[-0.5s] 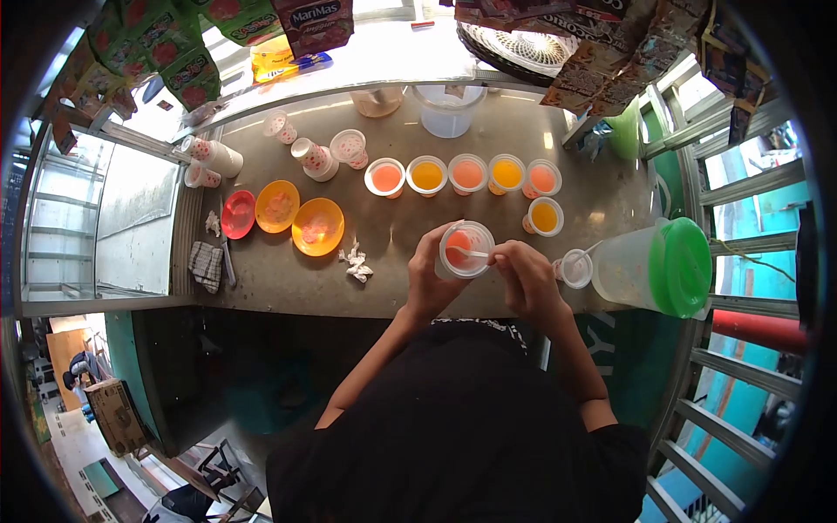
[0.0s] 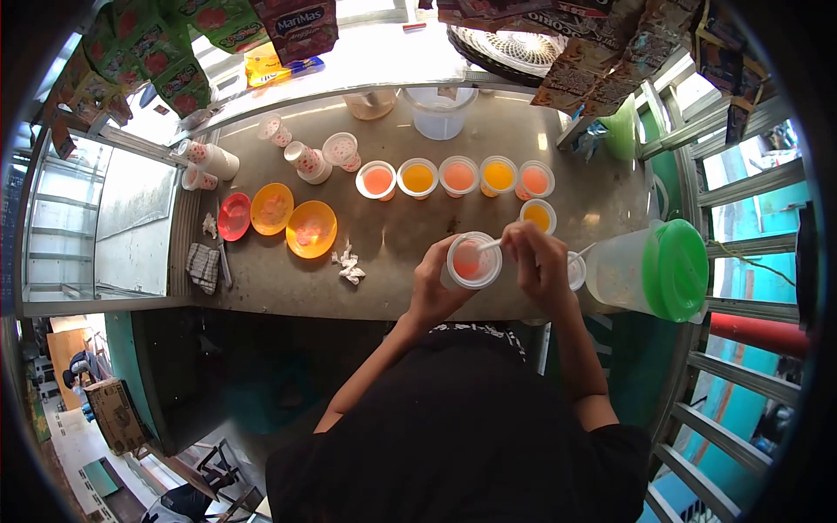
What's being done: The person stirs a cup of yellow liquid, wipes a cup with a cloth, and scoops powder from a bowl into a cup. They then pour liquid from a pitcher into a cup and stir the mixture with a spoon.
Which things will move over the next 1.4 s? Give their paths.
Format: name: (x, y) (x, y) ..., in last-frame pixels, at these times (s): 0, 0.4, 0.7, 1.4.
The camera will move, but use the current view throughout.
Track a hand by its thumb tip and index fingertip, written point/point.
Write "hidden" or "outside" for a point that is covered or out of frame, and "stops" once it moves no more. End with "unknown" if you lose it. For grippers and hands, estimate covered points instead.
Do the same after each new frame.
clear plastic cup of pink-red drink: (473, 260) (486, 272) (508, 278) (508, 264)
small white plastic spoon: (488, 246) (501, 265) (526, 260) (535, 249)
left hand: (481, 277)/(464, 237) (498, 294)/(493, 250) (524, 296)/(507, 250) (524, 282)/(516, 244)
right hand: (505, 244)/(503, 243) (516, 250)/(517, 254) (542, 250)/(541, 249) (553, 243)/(555, 240)

